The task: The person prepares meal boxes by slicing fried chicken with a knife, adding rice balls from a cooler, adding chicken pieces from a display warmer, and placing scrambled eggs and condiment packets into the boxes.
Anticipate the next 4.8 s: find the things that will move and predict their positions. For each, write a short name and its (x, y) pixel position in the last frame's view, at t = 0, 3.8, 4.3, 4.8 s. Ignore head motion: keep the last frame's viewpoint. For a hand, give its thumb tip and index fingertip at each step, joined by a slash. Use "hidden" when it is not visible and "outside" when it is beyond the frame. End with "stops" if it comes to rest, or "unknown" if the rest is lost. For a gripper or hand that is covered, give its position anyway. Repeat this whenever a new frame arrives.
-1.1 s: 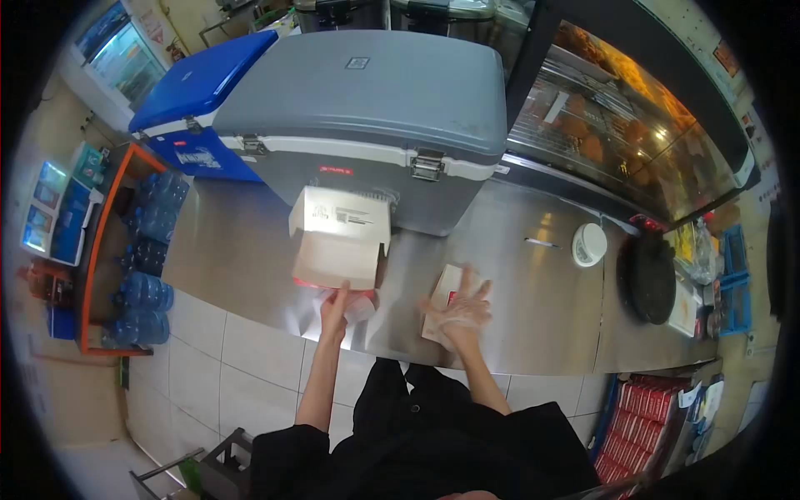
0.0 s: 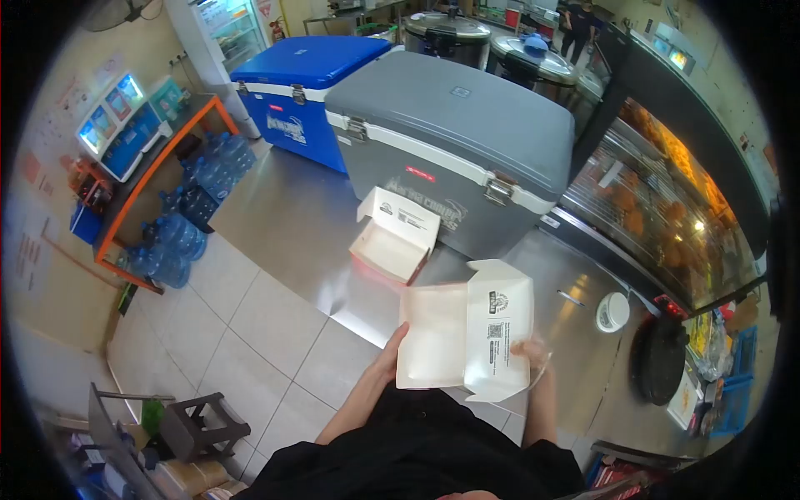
red and white paper meal box: (465, 335) (449, 265) stops
gray cooler lid: (456, 112) hidden (487, 48) (482, 45)
white wrapped rice ball: hidden hidden (467, 111) (517, 204)

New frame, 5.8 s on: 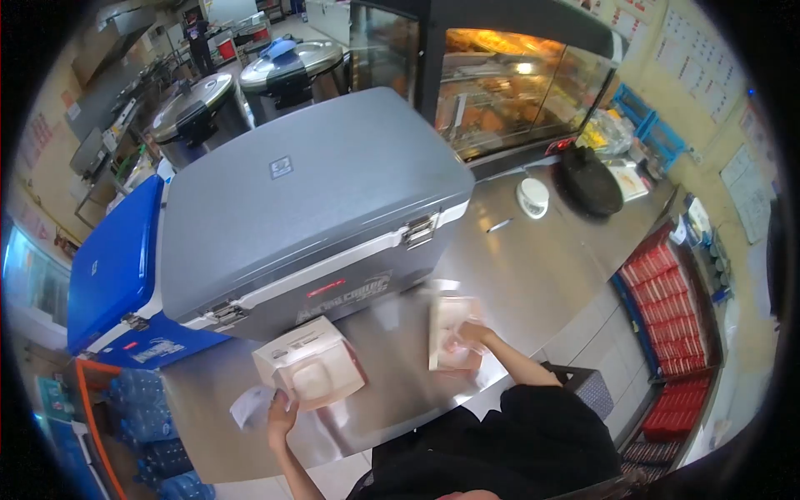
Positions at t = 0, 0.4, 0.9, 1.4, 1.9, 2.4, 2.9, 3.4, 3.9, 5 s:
red and white paper meal box: (315, 367) (421, 337) (506, 284) (506, 284) (506, 284) (506, 284) (506, 284) (506, 284) (501, 288) (500, 287)
red and white paper meal box: (455, 332) (550, 269) (551, 248) stops
white paper order receipt: (254, 405) (358, 394) (493, 182) (490, 123) (486, 227) (457, 285) (496, 190) (490, 262) (447, 318) (447, 335)
white wrapped rice ball: (310, 379) (422, 352) hidden hidden hidden hidden hidden (540, 236) (505, 285) (507, 282)
white wrapped rice ball: (455, 343) (540, 281) (533, 257) stops
sliding glass warmer door: (494, 94) (494, 94) (494, 94) (503, 93) (530, 95) (530, 95) (530, 95) (530, 95) (530, 95) (511, 100)
fried chicken piece: hidden hidden hidden hidden hidden (452, 127) (590, 248) (574, 263) (484, 307) (489, 298)
fried chicken piece: hidden hidden hidden hidden hidden (460, 128) (578, 241) (557, 248) (549, 246) (549, 246)
left hand: (294, 402)/(281, 389) (410, 370)/(392, 361) (524, 170)/(503, 151) (505, 129)/(493, 110) (503, 244)/(490, 234) (477, 296)/(464, 293) (540, 233)/(531, 212) (512, 270)/(496, 260) (485, 320)/(472, 313) (472, 325)/(445, 328)
right hand: (453, 344)/(449, 338) (539, 273)/(538, 267) (591, 203)/(577, 194) (519, 101)/(518, 90) (446, 128)/(451, 110) (460, 134)/(467, 116) (595, 238)/(581, 234) (572, 242)/(565, 247) (554, 257)/(549, 245) (515, 108)/(511, 100)

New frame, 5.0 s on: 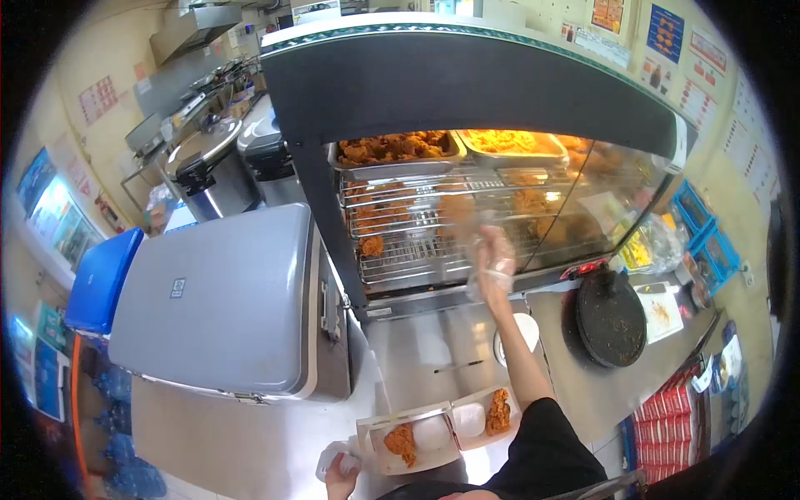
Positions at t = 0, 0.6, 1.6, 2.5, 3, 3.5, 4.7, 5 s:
red and white paper meal box: (410, 440) (408, 439) (657, 353) stops
red and white paper meal box: (484, 416) (485, 410) (665, 357) (685, 309) (685, 309) (685, 309) (683, 338) (678, 340)
white paper order receipt: (335, 460) hidden (636, 378) (627, 271) (624, 275) (635, 274) (685, 300) (698, 279)
white wrapped rice ball: (430, 434) (421, 431) (657, 357) hidden hidden hidden hidden (665, 347)
white wrapped rice ball: (469, 420) (472, 419) (658, 357) hidden hidden hidden hidden (682, 335)
sliding glass warmer door: (512, 212) (441, 210) hidden hidden hidden hidden hidden hidden
fried chicken piece: (400, 442) (398, 442) (646, 362) hidden hidden hidden (651, 358) (651, 358)
fried chicken piece: (498, 411) (501, 411) (673, 355) hidden hidden hidden (679, 348) (679, 348)
small metal scoop cup: hidden hidden (652, 238) (640, 221) (638, 245) (647, 244) (713, 296) (701, 318)
left hand: (363, 463)/(341, 452) (383, 466)/(375, 454) (650, 373)/(646, 370) (638, 261)/(634, 269) (635, 264)/(632, 272) (637, 266)/(635, 270) (689, 320)/(683, 313) (705, 302)/(699, 286)
right hand: (485, 243)/(484, 230) (517, 400)/(514, 392) (682, 356)/(682, 352) (627, 236)/(631, 222) (632, 257)/(627, 250) (638, 257)/(636, 252) (705, 311)/(703, 311) (688, 338)/(695, 323)

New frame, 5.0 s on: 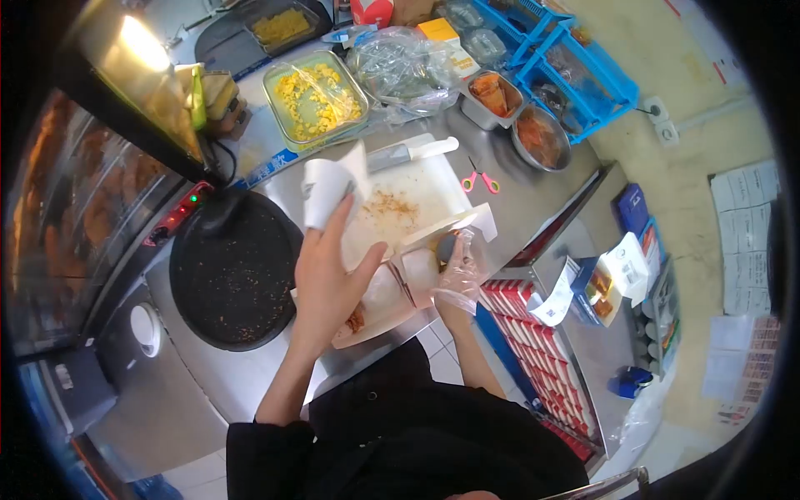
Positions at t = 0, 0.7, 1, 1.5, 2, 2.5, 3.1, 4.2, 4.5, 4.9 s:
red and white paper meal box: (372, 304) (372, 304) (372, 304) (372, 304) (372, 304) (372, 304) (354, 304) stops
white paper order receipt: (331, 187) (279, 176) (304, 174) (299, 172) (296, 171) (241, 158) (292, 220) (197, 383) (215, 278) (350, 94)
small metal scoop cup: (450, 249) (322, 112) (329, 113) (337, 114) (314, 129) (336, 167) (383, 248) (394, 293) (317, 112) (303, 96)
portion of scrambled egg: (474, 234) (441, 256) stops
portion of scrambled egg: hidden hidden hidden hidden hidden hidden (369, 260) (371, 320) stops
left hand: (380, 251)/(348, 202) (308, 150)/(302, 163) (314, 143)/(325, 147) (305, 140)/(318, 142) (309, 142)/(320, 142) (246, 178)/(242, 154) (318, 280)/(312, 260) (199, 390)/(188, 384) (231, 288)/(191, 275) (364, 112)/(322, 80)
right hand: (448, 271)/(467, 239) (321, 119)/(331, 112) (342, 107)/(347, 102) (323, 117)/(337, 107) (299, 134)/(307, 117) (300, 106)/(318, 114) (344, 261)/(341, 241) (397, 317)/(378, 286) (331, 119)/(327, 90) (429, 59)/(424, 58)

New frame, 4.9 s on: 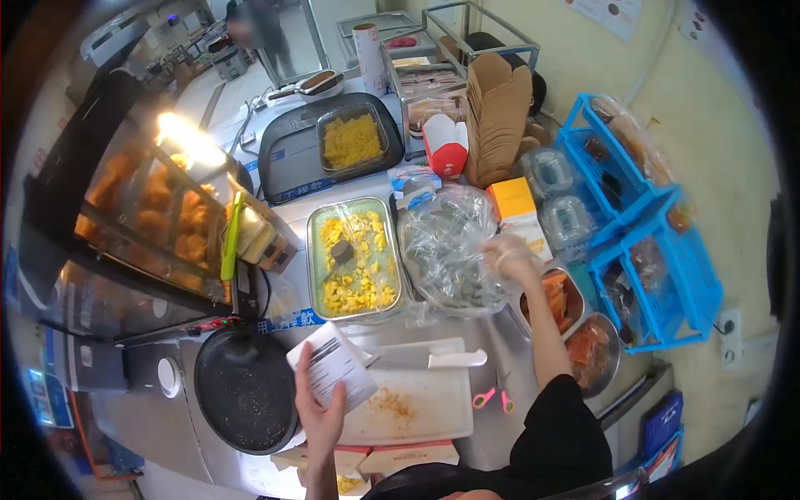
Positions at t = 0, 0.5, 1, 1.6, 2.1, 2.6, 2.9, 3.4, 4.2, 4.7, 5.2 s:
white paper order receipt: (332, 366) (396, 312) (424, 308) (360, 357) (284, 405) (294, 444) (281, 443) (265, 488) outside outside outside
clear packet of green condiment: hidden hidden (502, 230) (367, 390) (296, 434) (274, 459) (261, 459) (292, 494) hidden hidden hidden
clear packet of green condiment: hidden hidden hidden hidden hidden hidden hidden (377, 494) outside hidden hidden
left hand: (341, 389)/(306, 344) (403, 332)/(376, 291) (428, 320)/(411, 287) (355, 386)/(359, 379) (275, 437)/(282, 429) (254, 459)/(260, 452) (243, 475)/(251, 461) outside/(277, 498) outside outside outside
right hand: (483, 256)/(481, 249) (423, 251)/(431, 238) (517, 228)/(519, 227) (469, 242)/(469, 239) (460, 269)/(462, 253) (459, 287)/(454, 281) (489, 249)/(495, 247) (391, 483)/(395, 478) (333, 497)/(331, 493) outside outside

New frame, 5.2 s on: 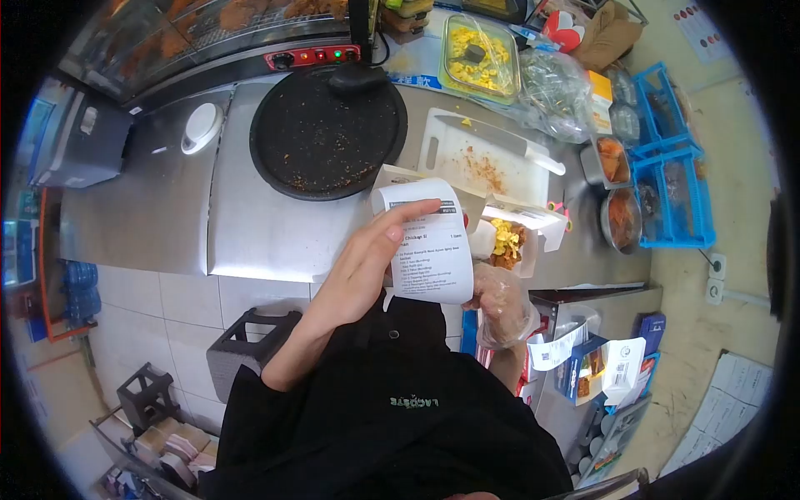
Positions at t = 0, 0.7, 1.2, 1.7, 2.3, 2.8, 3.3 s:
red and white paper meal box: (431, 194) (422, 224) (430, 231) (561, 421) (577, 416) (584, 417) (620, 480)
red and white paper meal box: (512, 240) (497, 242) (503, 335) (533, 484) (568, 469) stops
white paper order receipt: (428, 244) (345, 232) (364, 281) (518, 425) (563, 426) (583, 428) (657, 458)
white wrapped rice ball: hidden (429, 226) (502, 340) (549, 422) (565, 418) (571, 421) (616, 484)
white wrapped rice ball: hidden (479, 239) (503, 319) (543, 479) (571, 458) stops
fried chicken piece: hidden (398, 212) (491, 328) (552, 411) (578, 407) (587, 410) (624, 478)
fried chicken piece: (508, 252) (512, 252) (497, 355) (523, 496) (567, 480) stops
portion of scrambled egg: (505, 236) (498, 237) (508, 341) (535, 493) (580, 481) stops
portion of scrambled egg: hidden (410, 247) (483, 345) (536, 420) (562, 423) (575, 428) (615, 485)
clear packet of green condiment: hidden (389, 242) (475, 344) (541, 422) (575, 422) (599, 453) (621, 482)
clear packet of green condiment: hidden (482, 266) (488, 347) (535, 490) (576, 478) stops
left hand: (396, 224)/(433, 208) (377, 240)/(368, 236) (373, 269)/(382, 258) (538, 414)/(537, 412) (576, 417)/(578, 411) (595, 419)/(596, 412) (646, 463)/(651, 462)
right hand: (488, 294)/(463, 297) (539, 252)/(537, 255) (508, 375)/(503, 374) outside (616, 473)/(617, 470) (601, 465)/(601, 464) (600, 456)/(600, 455)

